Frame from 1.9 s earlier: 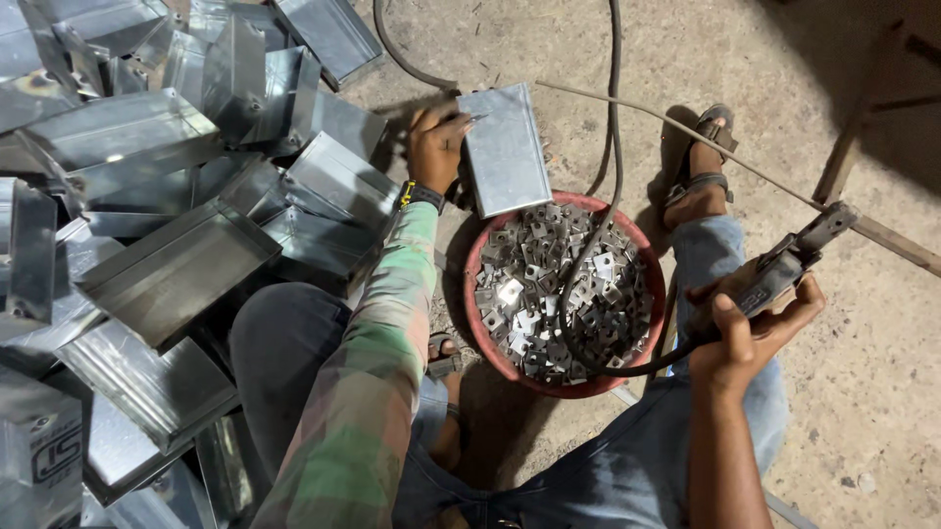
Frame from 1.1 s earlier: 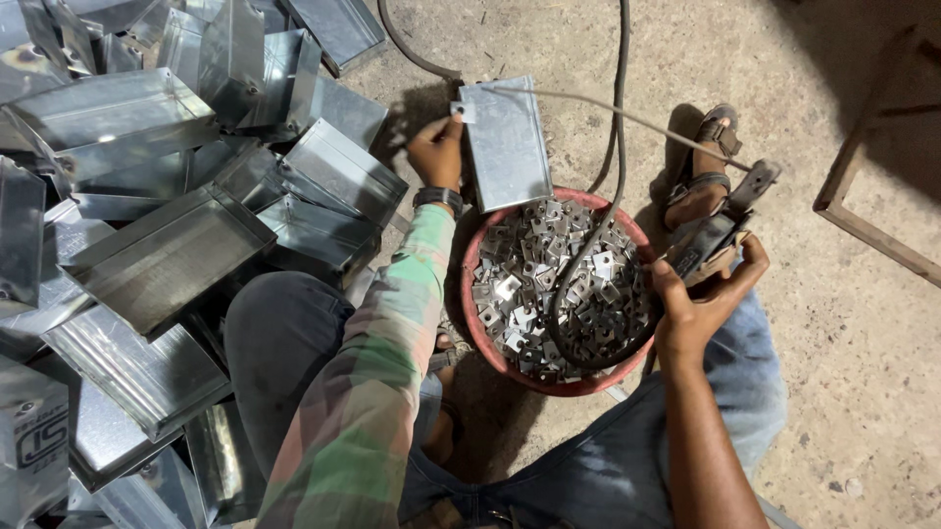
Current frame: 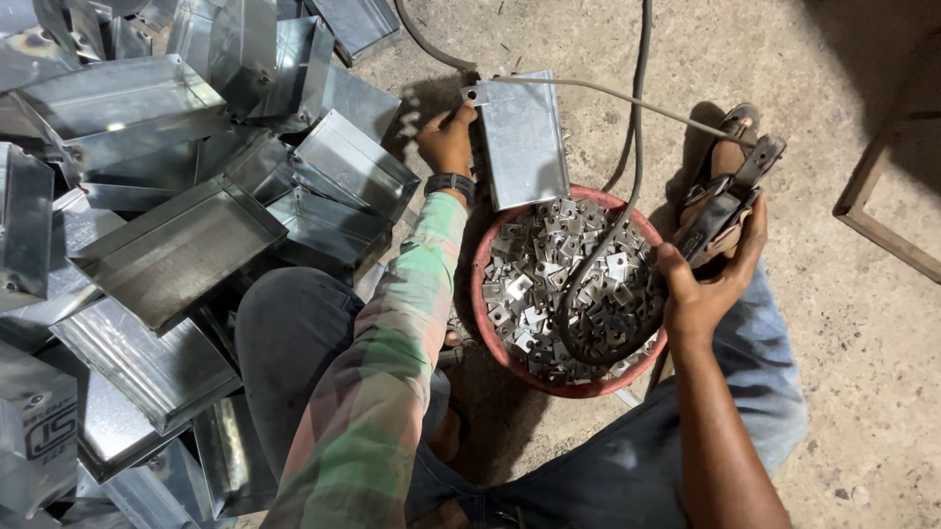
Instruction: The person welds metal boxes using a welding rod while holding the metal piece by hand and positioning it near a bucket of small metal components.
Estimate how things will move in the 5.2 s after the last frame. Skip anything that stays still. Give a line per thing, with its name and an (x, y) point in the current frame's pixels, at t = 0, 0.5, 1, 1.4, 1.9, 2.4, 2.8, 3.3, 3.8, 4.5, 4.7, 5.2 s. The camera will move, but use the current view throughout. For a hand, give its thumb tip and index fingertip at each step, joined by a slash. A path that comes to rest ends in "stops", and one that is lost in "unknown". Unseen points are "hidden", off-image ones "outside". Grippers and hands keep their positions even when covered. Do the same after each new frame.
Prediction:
welding electrode holder with rod: (720, 210) (802, 136) (760, 157) (770, 151) (764, 160) (750, 159) (751, 159) (750, 163) (757, 177) (724, 183) stops
left hand: (469, 108)/(465, 109) (466, 106)/(459, 108) (467, 109)/(461, 110) (460, 127)/(457, 131) (464, 102)/(460, 106) (467, 106)/(464, 110) (459, 114)/(457, 117) (463, 111)/(459, 120) (466, 102)/(459, 101) (327, 71)/(312, 62) (321, 75)/(300, 64) (313, 78)/(296, 69)
right hand: (664, 251)/(762, 197) (766, 182)/(828, 93) (722, 211)/(791, 130) (733, 204)/(792, 142) (722, 210)/(796, 130) (710, 212)/(781, 135) (708, 213)/(774, 139) (709, 217)/(781, 150) (708, 229)/(790, 153) (674, 230)/(755, 161) (672, 234)/(754, 165) (675, 234)/(759, 169)

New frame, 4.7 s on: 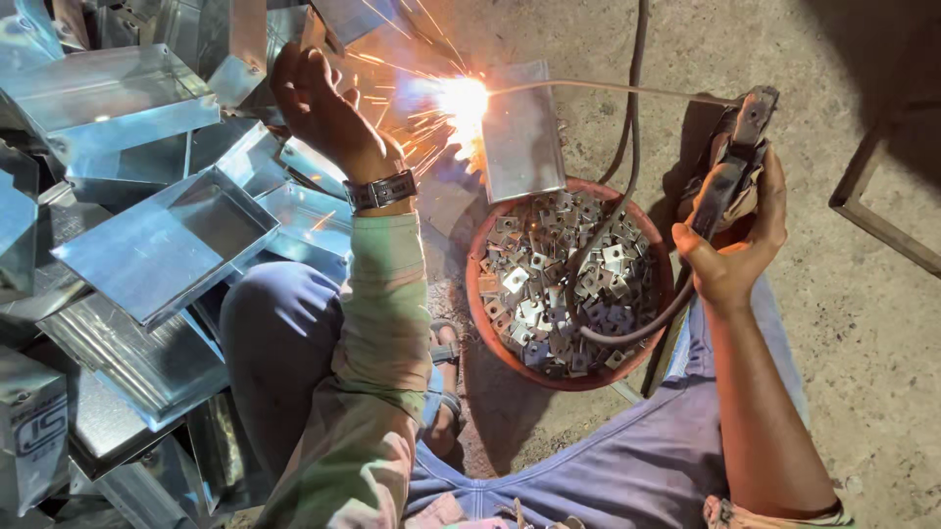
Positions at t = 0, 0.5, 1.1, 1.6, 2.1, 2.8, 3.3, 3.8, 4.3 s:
welding electrode holder with rod: (728, 175) (726, 178) (721, 178) (735, 171) (725, 166) (756, 165) (736, 160) (736, 162) (807, 153)
left hand: (316, 62)/(293, 51) (307, 66)/(290, 57) (307, 69)/(280, 59) (300, 72)/(273, 64) (299, 65)/(280, 58) (299, 71)/(277, 64) (302, 69)/(282, 63) (306, 78)/(280, 63) (351, 59)/(336, 40)
right hand: (676, 227)/(759, 156) (678, 227)/(763, 161) (671, 226)/(758, 154) (683, 219)/(778, 148) (672, 214)/(761, 143) (727, 197)/(744, 159) (702, 205)/(760, 137) (697, 199)/(739, 143) (746, 193)/(822, 141)

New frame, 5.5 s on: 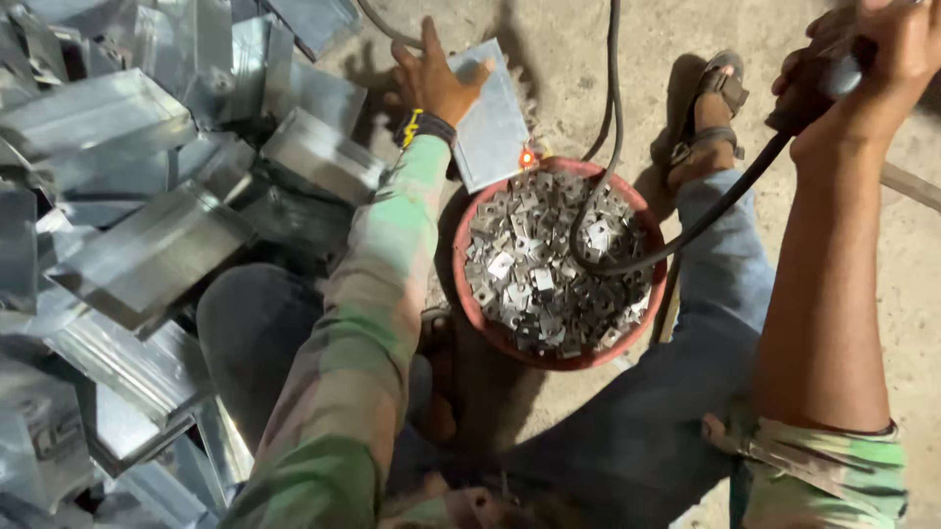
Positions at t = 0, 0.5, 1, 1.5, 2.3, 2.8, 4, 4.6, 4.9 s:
welding electrode holder with rod: (838, 62) (776, 55) (761, 69) (778, 81) (769, 76) (766, 78) (716, 92) (698, 96) (696, 95)
small metal bracket with hole: (532, 156) (531, 136) stops
small metal bracket with hole: hidden hidden (476, 241) (475, 245) (472, 253) (431, 165) (443, 82) (436, 82) (435, 80)
left hand: (472, 76)/(433, 45) (507, 260)/(495, 250) (475, 233)/(476, 229) (425, 252)/(416, 246) (477, 252)/(473, 247) (444, 165)/(426, 146) (444, 88)/(433, 106) (429, 92)/(430, 95) (430, 87)/(431, 93)
right hand: (885, 25)/(860, 29) (767, 69)/(789, 15) (740, 98)/(771, 30) (762, 100)/(785, 45) (747, 106)/(771, 44) (742, 112)/(775, 47) (691, 130)/(738, 65) (673, 144)/(724, 67) (670, 138)/(713, 71)

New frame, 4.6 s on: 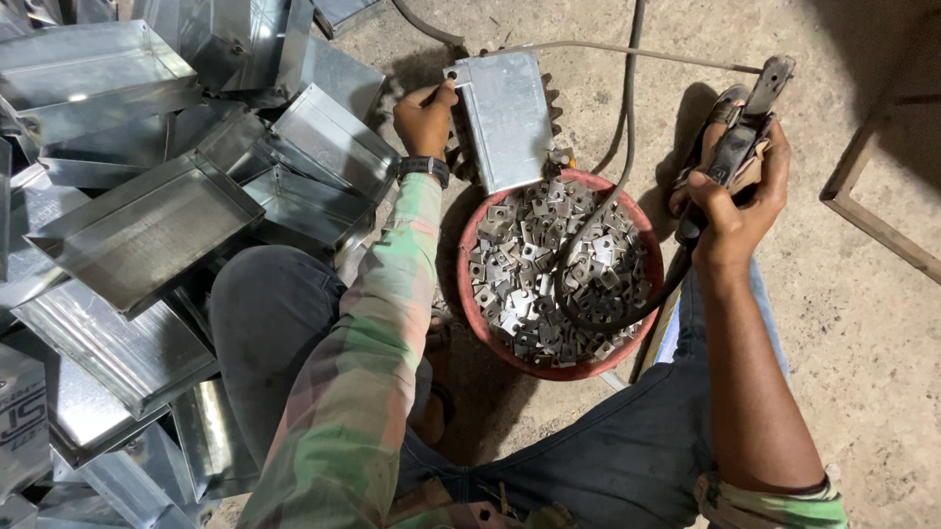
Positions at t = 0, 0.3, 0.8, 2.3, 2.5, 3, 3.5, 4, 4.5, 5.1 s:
welding electrode holder with rod: (735, 144) (733, 142) (717, 146) (710, 154) (705, 155) (701, 156) (714, 167) (711, 166) (704, 157) (696, 159)
right hand: (701, 189)/(767, 118) (699, 183)/(754, 120) (683, 187)/(741, 121) (673, 195)/(731, 125) (666, 193)/(715, 130) (660, 193)/(711, 139) (658, 212)/(744, 147) (667, 207)/(746, 144) (661, 198)/(735, 137) (655, 201)/(726, 138)

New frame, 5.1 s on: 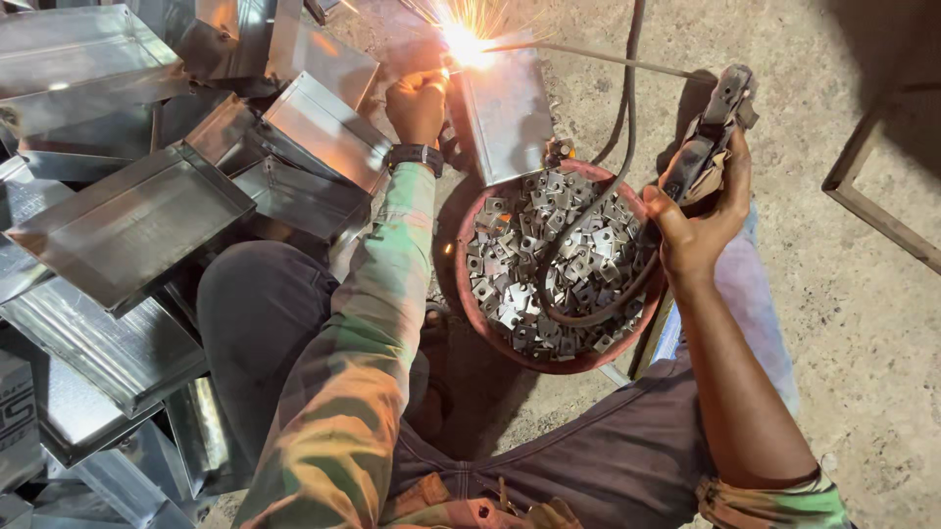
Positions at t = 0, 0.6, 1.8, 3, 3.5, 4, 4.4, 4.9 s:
welding electrode holder with rod: (697, 151) (714, 154) (668, 177) (819, 95) (869, 109) (925, 130) (934, 124) (881, 138)
galvanized metal box: (507, 110) (507, 110) (507, 110) (510, 120) (513, 148) (479, 15) hidden hidden
small metal bracket with hole: (559, 151) (559, 151) (559, 151) (564, 172) hidden hidden hidden hidden
small metal bracket with hole: (451, 62) hidden hidden (457, 71) (547, 103) outside hidden hidden
left hand: (436, 76)/(436, 72) (436, 83)/(436, 79) (311, 69)/(282, 58) (469, 169)/(489, 172) (486, 162)/(492, 182) outside (406, 16)/(358, 6) (465, 217)/(452, 202)
right hand: (654, 194)/(727, 130) (662, 195)/(749, 128) (625, 218)/(702, 144) (784, 121)/(847, 59) (824, 135)/(897, 83) (890, 138)/outside (888, 140)/outside (855, 151)/(908, 121)

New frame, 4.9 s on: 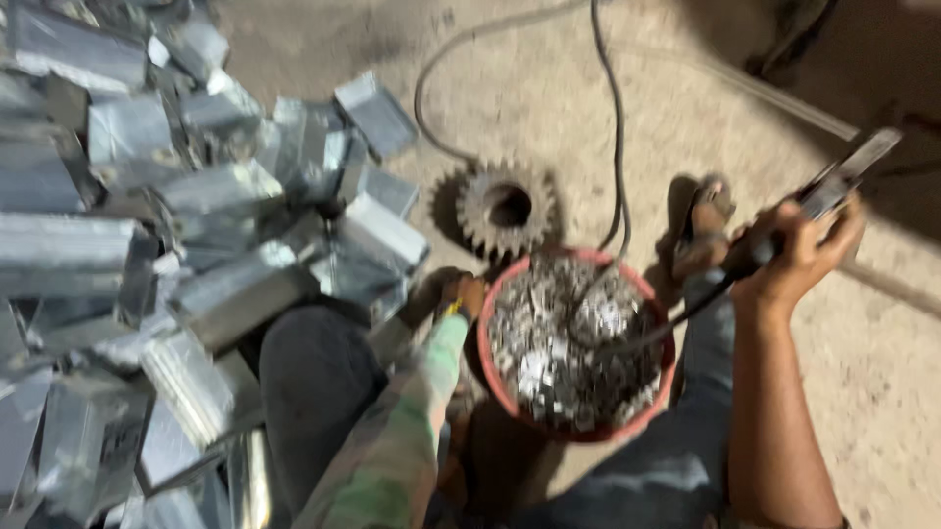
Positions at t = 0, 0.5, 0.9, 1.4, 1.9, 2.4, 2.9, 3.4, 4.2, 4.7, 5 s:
welding electrode holder with rod: (818, 203) (835, 208) (826, 216) (835, 217) (810, 210) (800, 206) (795, 198) (784, 197) (684, 200) (666, 203) (658, 205)
galvanized metal box: (381, 237) (384, 222) (414, 182) (520, 195) stops
small metal bracket with hole: hidden hidden hidden hidden hidden hidden hidden (484, 262) (476, 161) stops
left hand: (486, 297)/(474, 284) (442, 248)/(437, 232) (417, 163)/(419, 165) (529, 256)/(528, 244) (541, 311)/(530, 293) (484, 289)/(485, 287) (545, 348)/(538, 313) (485, 260)/(484, 259) (471, 169)/(471, 175) stops
right hand: (797, 214)/(838, 189) (802, 227)/(850, 191) (793, 237)/(846, 201) (805, 232)/(861, 202) (780, 228)/(832, 192) (771, 224)/(824, 187) (768, 217)/(818, 181) (759, 219)/(801, 179) (655, 233)/(709, 183) (643, 234)/(690, 185) (633, 235)/(687, 182)

